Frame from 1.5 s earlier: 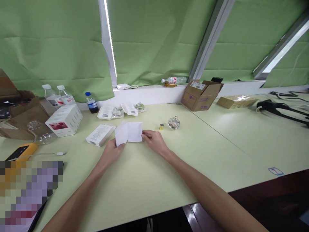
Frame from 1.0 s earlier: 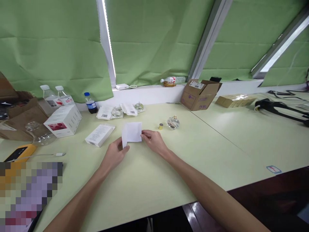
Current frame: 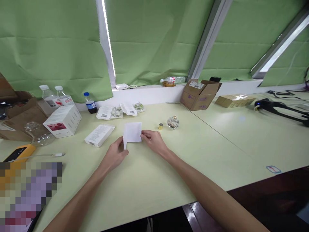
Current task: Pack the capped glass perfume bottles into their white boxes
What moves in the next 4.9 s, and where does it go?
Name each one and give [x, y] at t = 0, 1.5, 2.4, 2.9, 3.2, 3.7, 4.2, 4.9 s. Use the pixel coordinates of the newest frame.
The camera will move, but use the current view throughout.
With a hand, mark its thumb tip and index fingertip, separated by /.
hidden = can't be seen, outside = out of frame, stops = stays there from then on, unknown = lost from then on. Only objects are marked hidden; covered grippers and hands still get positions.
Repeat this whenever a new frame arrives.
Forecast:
left hand: [126, 151]/[130, 138] [130, 143]/[128, 140] [128, 142]/[125, 136] [130, 143]/[129, 138] [130, 143]/[129, 139] [128, 141]/[124, 129] [127, 141]/[126, 129] [128, 143]/[126, 129]
right hand: [142, 136]/[139, 135] [141, 137]/[137, 138] [138, 141]/[135, 143] [139, 138]/[139, 125] [141, 136]/[138, 123] [139, 137]/[136, 126] [139, 137]/[138, 123] [137, 140]/[135, 137]

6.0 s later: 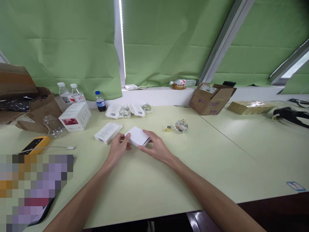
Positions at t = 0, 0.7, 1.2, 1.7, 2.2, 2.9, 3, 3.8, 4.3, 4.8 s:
white folded cardboard insert: [138, 137] [141, 135] [146, 130] [150, 130] [150, 130] [150, 130] [150, 130] [148, 134] [145, 137] [147, 136]
white printed perfume box: [108, 132] [108, 132] [112, 129] [121, 126] [134, 133] [130, 135] [129, 134] stops
left hand: [130, 134]/[129, 139] [130, 139]/[127, 135] [113, 134]/[105, 129] [122, 137]/[113, 127] [140, 145]/[129, 129] [130, 141]/[128, 135] [129, 141]/[127, 135] stops
right hand: [140, 148]/[142, 131] [145, 145]/[146, 133] [149, 137]/[151, 129] [146, 141]/[142, 139] [141, 145]/[140, 142] [145, 142]/[140, 137] [145, 141]/[141, 136] [152, 137]/[154, 133] [149, 138]/[149, 137] [148, 142]/[148, 136]

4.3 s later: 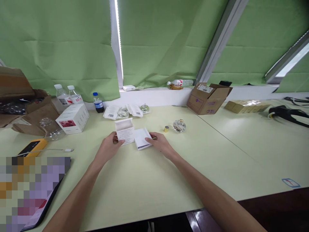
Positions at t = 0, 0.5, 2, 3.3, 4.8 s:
white folded cardboard insert: [142, 138] [144, 137] [136, 143] [134, 146] [161, 120]
white printed perfume box: [125, 133] [126, 133] [132, 128] [128, 130] [138, 146]
left hand: [125, 140]/[123, 136] [126, 140]/[124, 137] [122, 142]/[128, 127] [128, 141]/[126, 130] [135, 145]/[132, 127]
right hand: [147, 139]/[147, 138] [146, 143]/[146, 137] [142, 148]/[142, 147] [141, 150]/[140, 150] [163, 124]/[161, 123]

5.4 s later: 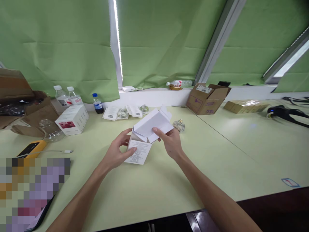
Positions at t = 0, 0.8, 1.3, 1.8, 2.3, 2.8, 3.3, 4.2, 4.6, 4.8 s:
white folded cardboard insert: [153, 125] [150, 128] [148, 129] [148, 130] [146, 129] [145, 131] [145, 133] [144, 137] stops
left hand: [136, 148]/[133, 129] [137, 148]/[133, 131] [137, 149]/[135, 135] stops
right hand: [155, 129]/[155, 132] [152, 133]/[152, 132] [153, 132]/[151, 129] [150, 134]/[151, 132] [153, 134]/[152, 127] [153, 134]/[152, 126] [155, 133]/[153, 123] [154, 135]/[151, 136] [152, 136]/[149, 137] [151, 137]/[148, 137]

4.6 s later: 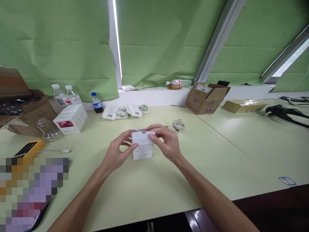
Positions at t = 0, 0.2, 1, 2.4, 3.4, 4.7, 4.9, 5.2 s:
white folded cardboard insert: [143, 137] [143, 138] [142, 139] [138, 140] [135, 135] hidden hidden hidden
white printed perfume box: [143, 151] [143, 151] [141, 149] [141, 149] [135, 142] [129, 137] [119, 140] [106, 142]
left hand: [136, 144]/[136, 132] [136, 144]/[137, 134] [137, 146]/[136, 136] [135, 145]/[135, 138] [132, 141]/[129, 131] [123, 135]/[115, 125] [114, 133]/[107, 128] [103, 134]/[97, 130]
right hand: [151, 135]/[148, 136] [151, 136]/[148, 136] [147, 140]/[146, 140] [144, 145]/[142, 145] [145, 142]/[139, 135] [146, 140]/[144, 125] [147, 138]/[144, 130] [161, 128]/[160, 122]

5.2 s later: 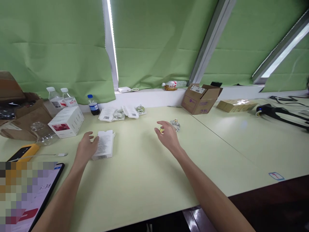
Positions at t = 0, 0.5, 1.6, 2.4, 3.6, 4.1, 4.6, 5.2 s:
gold perfume cap: [162, 130] [161, 129] [134, 141] [134, 141] [126, 142] [127, 141] [129, 141] [122, 140]
round glass perfume bottle: [176, 125] [176, 125] [176, 125] [165, 127] [143, 138] stops
left hand: [99, 136]/[93, 132] [115, 143]/[115, 136] [129, 149]/[130, 143] [130, 147]/[130, 141] [128, 143]/[130, 137] [130, 145]/[134, 146] [131, 144]/[131, 136] [125, 141]/[125, 140]
right hand: [157, 129]/[157, 123] [163, 130]/[163, 124] [144, 134]/[143, 129] [166, 129]/[167, 126] [147, 136]/[146, 128] [151, 131]/[149, 127] [156, 127]/[152, 129] [155, 134]/[154, 133]

